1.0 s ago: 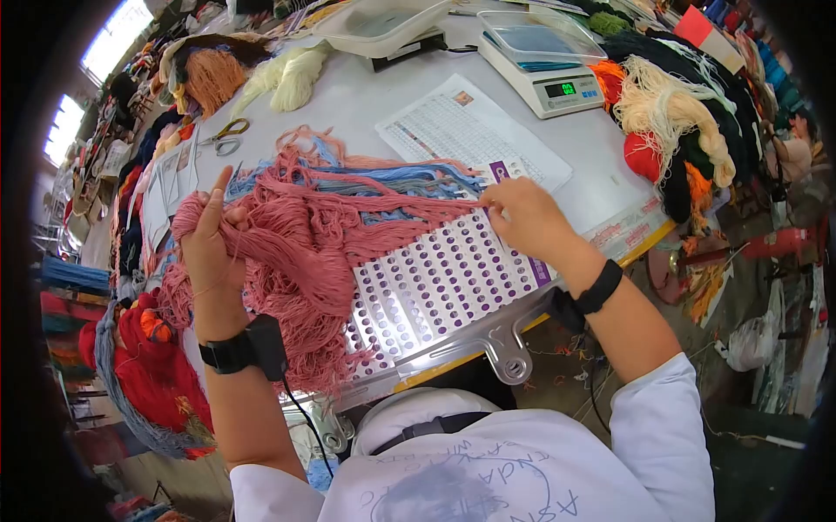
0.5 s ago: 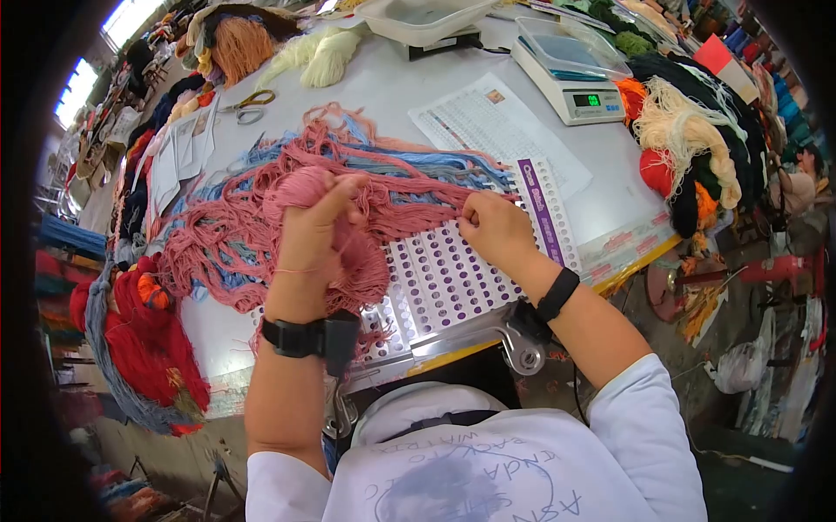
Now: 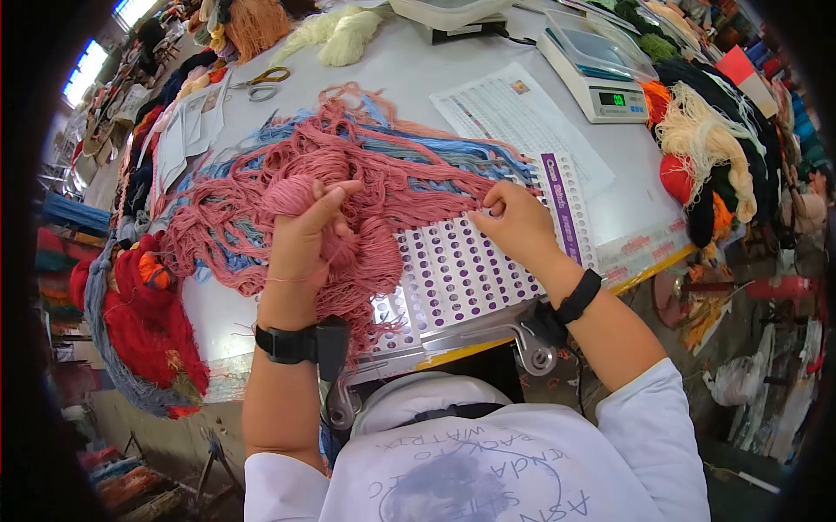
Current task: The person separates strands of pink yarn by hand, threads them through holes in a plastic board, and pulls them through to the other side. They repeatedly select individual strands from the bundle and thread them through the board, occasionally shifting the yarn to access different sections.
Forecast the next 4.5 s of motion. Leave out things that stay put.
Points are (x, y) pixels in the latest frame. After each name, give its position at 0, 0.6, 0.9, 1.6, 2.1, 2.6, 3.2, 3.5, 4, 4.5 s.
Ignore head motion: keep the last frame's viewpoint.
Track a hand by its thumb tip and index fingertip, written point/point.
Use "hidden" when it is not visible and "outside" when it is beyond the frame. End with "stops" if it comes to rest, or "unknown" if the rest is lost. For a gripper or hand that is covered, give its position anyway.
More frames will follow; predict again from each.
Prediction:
pink yarn bundle: (350, 235) (319, 209) (322, 192) (365, 171) (364, 162) (360, 213) (209, 277) (153, 317) (134, 360) (151, 455)
left hand: (337, 191)/(331, 191) (371, 211)/(366, 210) (396, 199)/(393, 198) (425, 193)/(419, 186) (404, 181)/(400, 172) (362, 149)/(364, 144) (211, 309)/(270, 204) (153, 366)/(194, 299) (122, 418)/(156, 361) unknown
right hand: (484, 214)/(492, 212) (482, 212)/(487, 214) (481, 209)/(485, 213) (483, 208)/(488, 213) (497, 204)/(496, 198) (496, 200)/(494, 192) (281, 283)/(260, 271) (247, 329)/(217, 339) (204, 342)/(186, 346) (268, 179)/(256, 159)

